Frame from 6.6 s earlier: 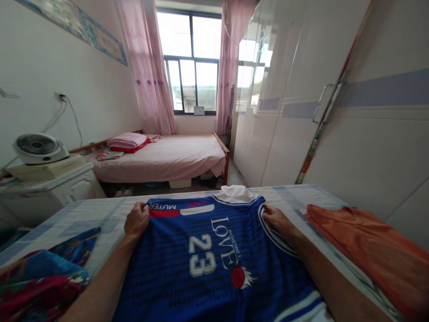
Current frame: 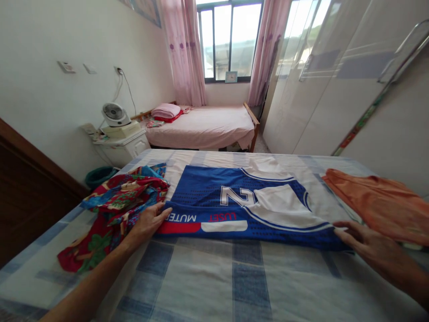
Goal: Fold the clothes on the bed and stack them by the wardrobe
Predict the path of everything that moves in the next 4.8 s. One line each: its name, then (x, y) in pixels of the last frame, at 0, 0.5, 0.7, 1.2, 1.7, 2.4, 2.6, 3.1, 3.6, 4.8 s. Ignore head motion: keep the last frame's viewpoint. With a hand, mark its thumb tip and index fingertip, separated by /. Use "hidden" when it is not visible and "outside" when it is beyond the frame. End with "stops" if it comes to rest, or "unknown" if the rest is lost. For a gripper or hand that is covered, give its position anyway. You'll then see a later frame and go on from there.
left hand: (173, 210)/(172, 210) (183, 201)/(187, 193) (219, 203)/(225, 193) (196, 175)/(200, 170) (197, 170)/(200, 169) (178, 201)/(185, 200) (170, 200)/(181, 198) (185, 181)/(187, 182) (185, 181)/(187, 175) (179, 193)/(174, 203)
right hand: (335, 230)/(332, 229) (326, 223)/(322, 218) (267, 200)/(262, 186) (276, 170)/(273, 166) (271, 162)/(273, 164) (310, 225)/(292, 217) (315, 235)/(303, 229) (300, 185)/(299, 183) (303, 184)/(303, 182) (305, 199)/(300, 193)

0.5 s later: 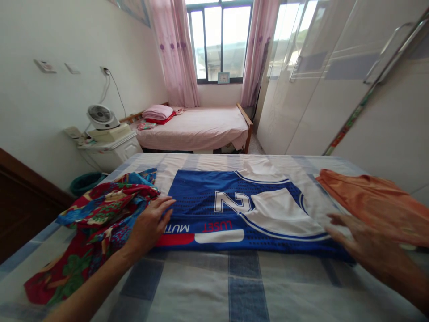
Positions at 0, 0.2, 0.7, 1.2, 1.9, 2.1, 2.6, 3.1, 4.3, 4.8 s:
left hand: (174, 210)/(179, 201) (213, 210)/(220, 198) (189, 179)/(193, 174) (190, 174)/(193, 173) (169, 209)/(177, 207) (161, 209)/(173, 206) (177, 187)/(179, 187) (177, 187)/(179, 180) (170, 201)/(165, 212) (178, 205)/(176, 206)
right hand: (324, 228)/(319, 221) (263, 205)/(258, 190) (271, 171)/(268, 168) (265, 163)/(268, 165) (307, 229)/(289, 220) (313, 240)/(300, 234) (295, 186)/(294, 184) (298, 186)/(298, 183) (301, 201)/(295, 195) (302, 202)/(295, 197)

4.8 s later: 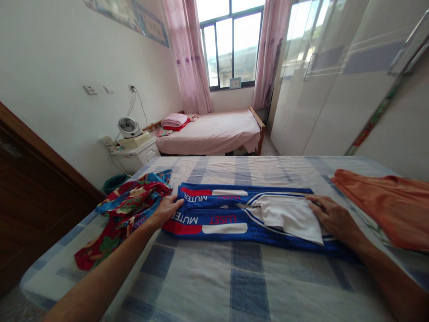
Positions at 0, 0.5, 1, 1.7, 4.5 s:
blue basketball jersey: (245, 213) (280, 213) (284, 218) (282, 217) (417, 219)
left hand: (188, 201)/(186, 203) (260, 169)/(262, 164) (267, 201)/(267, 190) (278, 233)/(282, 217) (239, 221)/(245, 216)
right hand: (311, 203)/(305, 198) (320, 199)/(313, 194) (314, 206)/(311, 196) (299, 209)/(298, 200) (312, 206)/(314, 202)

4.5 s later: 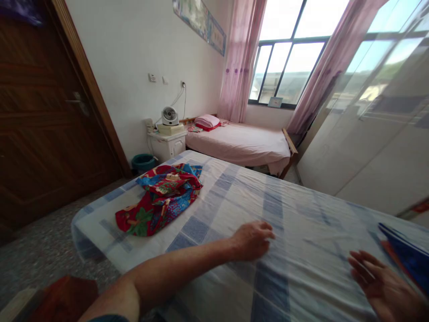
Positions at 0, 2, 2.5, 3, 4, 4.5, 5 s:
red patterned shirt: (163, 195) (301, 261) (290, 243) (200, 206) (240, 225) (234, 249) (268, 172)
left hand: (268, 244)/(274, 241) (245, 251)/(250, 235) (331, 302)/(326, 256) (168, 171)/(186, 174) (195, 198)/(190, 195) (191, 233)/(183, 235) (230, 136)/(231, 130)
right hand: (360, 263)/(362, 259) (400, 246)/(386, 253) (343, 205)/(325, 199) (292, 231)/(288, 227) (384, 228)/(375, 225) (346, 297)/(343, 290) (400, 169)/(403, 171)

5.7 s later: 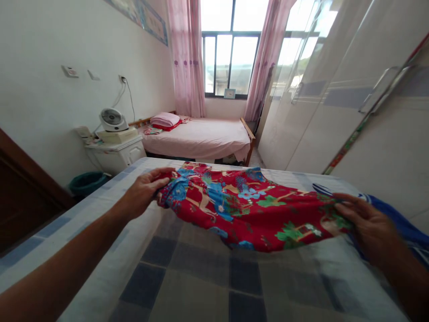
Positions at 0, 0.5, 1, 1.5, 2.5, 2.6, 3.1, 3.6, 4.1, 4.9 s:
red patterned shirt: (245, 207) (222, 227) (222, 227) (222, 227) (232, 204) (234, 182) (231, 187) (233, 189) (236, 203) (229, 210)
left hand: (173, 183)/(175, 173) (169, 211)/(171, 204) (185, 201)/(185, 192) (183, 200)/(182, 191) (174, 148)/(174, 147) (177, 128)/(179, 127) (173, 181)/(173, 182) (176, 186)/(179, 174) (169, 212)/(176, 207) (217, 196)/(222, 191)

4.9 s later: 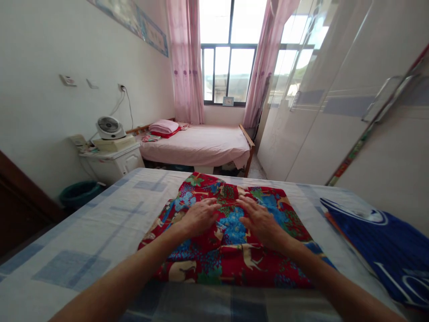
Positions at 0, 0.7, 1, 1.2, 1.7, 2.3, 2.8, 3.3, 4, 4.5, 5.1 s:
red patterned shirt: (230, 233) (231, 230) (231, 226) (230, 224) (229, 226) (233, 220) (234, 239) (235, 238) (235, 236) (232, 239) (230, 234)
left hand: (215, 215)/(221, 209) (190, 179)/(187, 182) (189, 177)/(190, 178) (186, 174)/(186, 175) (189, 180)/(188, 175) (190, 179)/(191, 169) (172, 217)/(181, 202) (174, 217)/(183, 203) (165, 239)/(175, 232) (176, 200)/(181, 197) (169, 198)/(169, 199)
right hand: (243, 219)/(238, 203) (278, 189)/(276, 185) (278, 187)/(275, 188) (283, 182)/(280, 183) (280, 187)/(279, 184) (281, 187)/(277, 184) (305, 224)/(301, 222) (307, 233)/(303, 231) (310, 241)/(302, 236) (271, 211)/(268, 206) (269, 214)/(264, 209)

